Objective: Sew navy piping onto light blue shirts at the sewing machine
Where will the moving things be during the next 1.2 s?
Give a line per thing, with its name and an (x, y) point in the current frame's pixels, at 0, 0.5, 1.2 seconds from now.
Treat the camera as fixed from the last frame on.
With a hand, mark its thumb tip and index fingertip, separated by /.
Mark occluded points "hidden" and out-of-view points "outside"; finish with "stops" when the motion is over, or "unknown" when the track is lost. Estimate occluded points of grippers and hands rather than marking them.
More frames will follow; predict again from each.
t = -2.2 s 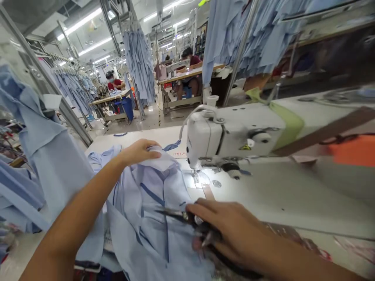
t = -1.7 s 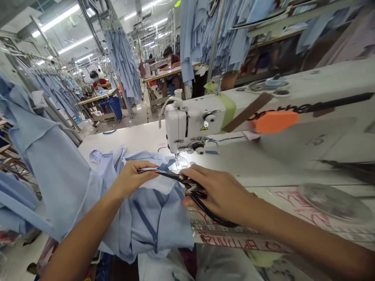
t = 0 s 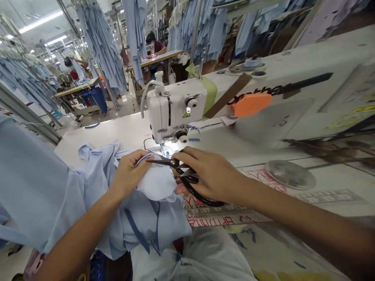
large black scissors: (185, 173) (203, 170) (229, 157)
light blue shirt with navy piping: (138, 201) (140, 203) (132, 208)
left hand: (154, 158)/(155, 161) (156, 159)/(154, 168) (129, 158)/(125, 164)
right hand: (173, 190)/(173, 160) (193, 176)/(191, 165) (161, 203)/(171, 207)

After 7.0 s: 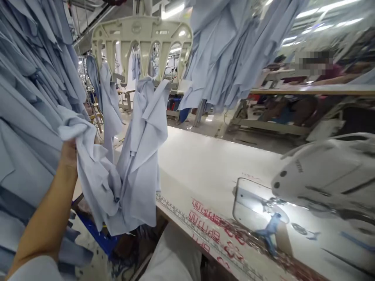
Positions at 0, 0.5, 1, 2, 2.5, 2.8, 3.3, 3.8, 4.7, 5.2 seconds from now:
light blue shirt with yellow patch: (108, 183) (157, 188) (198, 191) (180, 188) (183, 181) (189, 177) (178, 193) (194, 197) (200, 194) (199, 195)
small black thread snips: hidden hidden hidden (305, 253) (342, 276) outside outside outside (313, 240) (314, 245)
navy piping scrap: (270, 230) (270, 230) (270, 230) (270, 230) (270, 230) (270, 230) outside hidden hidden hidden

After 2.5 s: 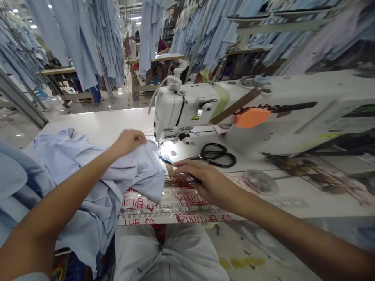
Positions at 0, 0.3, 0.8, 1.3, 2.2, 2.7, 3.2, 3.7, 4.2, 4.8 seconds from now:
light blue shirt with yellow patch: (100, 180) (84, 186) (103, 192) (112, 191) (116, 182) stops
small black thread snips: (189, 177) (192, 187) (198, 204) (189, 185) (178, 161) (179, 163) (176, 164) (175, 164) (176, 160) (172, 183)
navy piping scrap: (166, 160) (166, 160) (176, 210) hidden hidden hidden hidden hidden hidden hidden
right hand: (201, 181)/(175, 174) (114, 202)/(84, 193) (193, 191)/(178, 191) (174, 182)/(170, 185) (177, 164)/(173, 162) (177, 165)/(174, 164) (174, 165)/(171, 164) (175, 165)/(173, 163) (172, 160)/(169, 159) (178, 179)/(160, 169)

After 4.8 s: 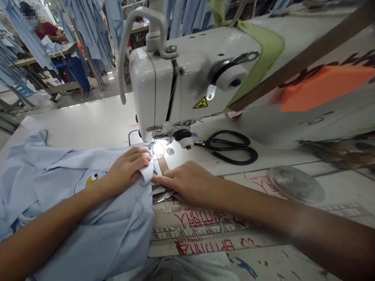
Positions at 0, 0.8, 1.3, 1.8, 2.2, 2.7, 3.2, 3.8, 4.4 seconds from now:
light blue shirt with yellow patch: (91, 207) (93, 205) (103, 203) (103, 204) (101, 203) (89, 211) (114, 208) (113, 191) (109, 186)
small black thread snips: (166, 196) (167, 178) (168, 169) (168, 168) (168, 168) (181, 194) outside outside outside
left hand: (144, 164)/(149, 165) (136, 172)/(155, 170) (143, 166)/(156, 158) (144, 163)/(157, 156) (143, 164)/(157, 156) (145, 166)/(155, 157) (121, 182)/(119, 161) (115, 218)/(114, 193) outside/(110, 271)
right hand: (173, 189)/(150, 178) (170, 163)/(155, 161) (174, 158)/(157, 155) (176, 161)/(162, 157) (177, 162)/(159, 156) (192, 195)/(170, 188) outside/(132, 280) (167, 234)/(139, 224) outside/(165, 278)

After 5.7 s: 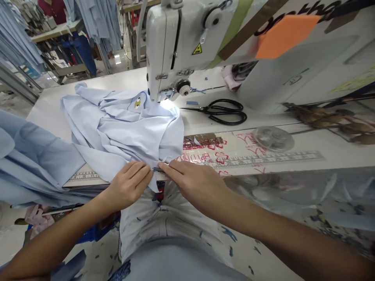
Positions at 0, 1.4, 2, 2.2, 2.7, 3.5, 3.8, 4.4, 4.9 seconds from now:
light blue shirt with yellow patch: (126, 133) (127, 132) (126, 134) (126, 134) (127, 146) (119, 170) (112, 157) (127, 161) (127, 157)
small black thread snips: hidden hidden hidden hidden (175, 176) (206, 219) (170, 206) (174, 134) (171, 131)
left hand: (149, 178)/(155, 175) (142, 183)/(152, 180) (143, 183)/(151, 179) (142, 188)/(149, 184) (138, 204)/(153, 204) (109, 109)/(123, 108) (134, 123)/(137, 121) (156, 127)/(159, 123) (158, 125)/(161, 124)
right hand: (179, 173)/(162, 167) (179, 175)/(160, 167) (173, 175)/(158, 172) (173, 174)/(157, 170) (166, 178)/(163, 170) (189, 214)/(183, 233) (163, 203)/(149, 221) (177, 130)/(168, 126) (173, 125)/(165, 122)

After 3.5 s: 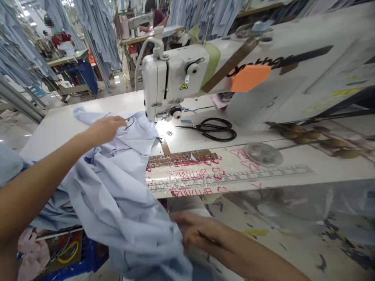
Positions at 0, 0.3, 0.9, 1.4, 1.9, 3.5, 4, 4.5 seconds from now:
light blue shirt with yellow patch: (120, 187) (113, 174) (128, 177) (127, 173) (129, 168) (62, 219) (136, 194) (131, 197)
small black thread snips: (208, 238) (171, 225) (171, 150) (169, 146) (163, 146) hidden (200, 117) (192, 130)
left hand: (110, 127)/(124, 126) (133, 140)/(137, 138) (154, 144)/(157, 140) (156, 141)/(159, 141) (149, 131)/(152, 132) outside (160, 145)/(157, 143) (119, 135)/(141, 139)
right hand: (190, 233)/(187, 255) (164, 222)/(151, 242) (174, 146)/(166, 142) (170, 141)/(163, 139) (166, 140)/(159, 139) unknown

